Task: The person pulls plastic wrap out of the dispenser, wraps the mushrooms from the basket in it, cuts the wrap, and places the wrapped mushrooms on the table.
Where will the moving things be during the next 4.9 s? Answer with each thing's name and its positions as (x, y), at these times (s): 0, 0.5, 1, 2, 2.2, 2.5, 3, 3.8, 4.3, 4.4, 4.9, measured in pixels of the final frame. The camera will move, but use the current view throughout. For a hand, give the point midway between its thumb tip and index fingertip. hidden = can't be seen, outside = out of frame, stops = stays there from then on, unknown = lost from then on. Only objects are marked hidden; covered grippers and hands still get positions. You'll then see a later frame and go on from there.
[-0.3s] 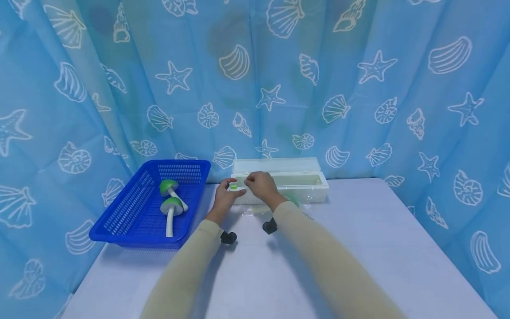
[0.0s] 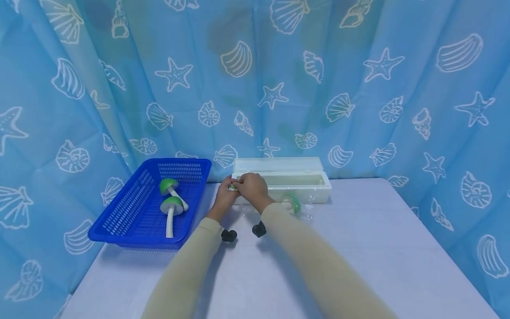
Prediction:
green-capped toy mushroom: (288, 206) (288, 206) (288, 206) (288, 206) (288, 206) (288, 206) (288, 206) (286, 208) (278, 210) stops
sheet of clear plastic wrap: (301, 206) (301, 206) (301, 206) (301, 206) (301, 206) (301, 206) (301, 206) (293, 219) (286, 219) (285, 218) (289, 224)
small green slide cutter: (234, 186) (234, 186) (235, 186) (324, 180) (326, 181) hidden hidden (328, 183) stops
left hand: (246, 187) (245, 188) (245, 188) (248, 188) (248, 187) (249, 186) (251, 189) (265, 206) (265, 204) (266, 202) (270, 210)
right hand: (242, 186) (243, 185) (246, 185) (326, 184) (327, 183) (320, 183) (309, 184) (294, 198) (286, 196) (288, 198) (291, 201)

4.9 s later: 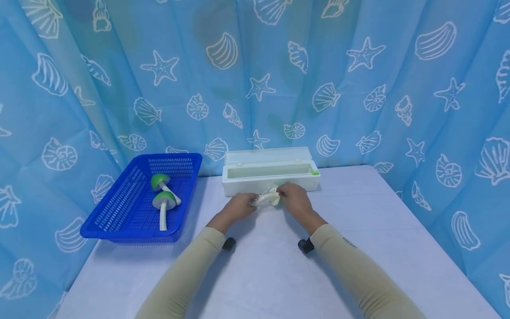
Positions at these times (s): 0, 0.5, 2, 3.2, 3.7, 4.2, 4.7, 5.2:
green-capped toy mushroom: (269, 198) (275, 201) (278, 201) (279, 199) (269, 201) (269, 204) (269, 205) (284, 211)
sheet of clear plastic wrap: (266, 198) (270, 204) (278, 205) (285, 201) (277, 204) (276, 207) (274, 211) (284, 215)
left hand: (261, 201) (260, 200) (271, 193) (276, 204) (278, 219) (278, 223) (276, 223) (272, 214)
right hand: (281, 191) (297, 172) (288, 177) (283, 175) (265, 182) (268, 187) (269, 183) (293, 170)

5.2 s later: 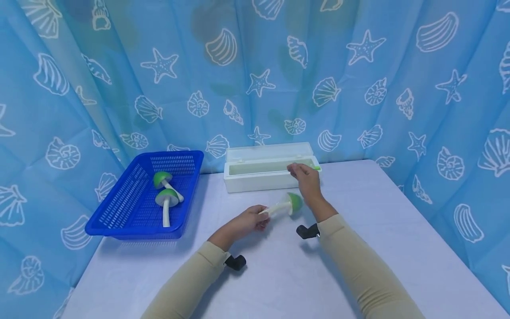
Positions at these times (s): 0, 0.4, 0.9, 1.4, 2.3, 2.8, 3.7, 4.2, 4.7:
green-capped toy mushroom: (285, 206) (282, 179) (274, 190) (302, 188) (368, 187) (390, 196) stops
sheet of clear plastic wrap: (284, 207) (280, 181) (275, 191) (303, 190) (369, 188) (392, 194) (393, 197) stops
left hand: (274, 210) (275, 197) (287, 207) (257, 190) (232, 173) stops
right hand: (294, 166) (301, 176) (285, 187) (312, 188) (374, 187) (395, 194) (399, 200) (400, 199) (395, 203)

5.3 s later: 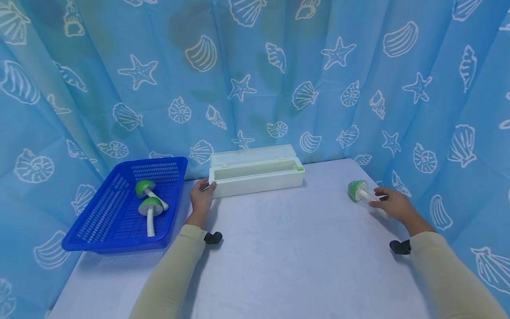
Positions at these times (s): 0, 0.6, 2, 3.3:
right hand: (370, 195) (331, 172) (297, 168) unknown

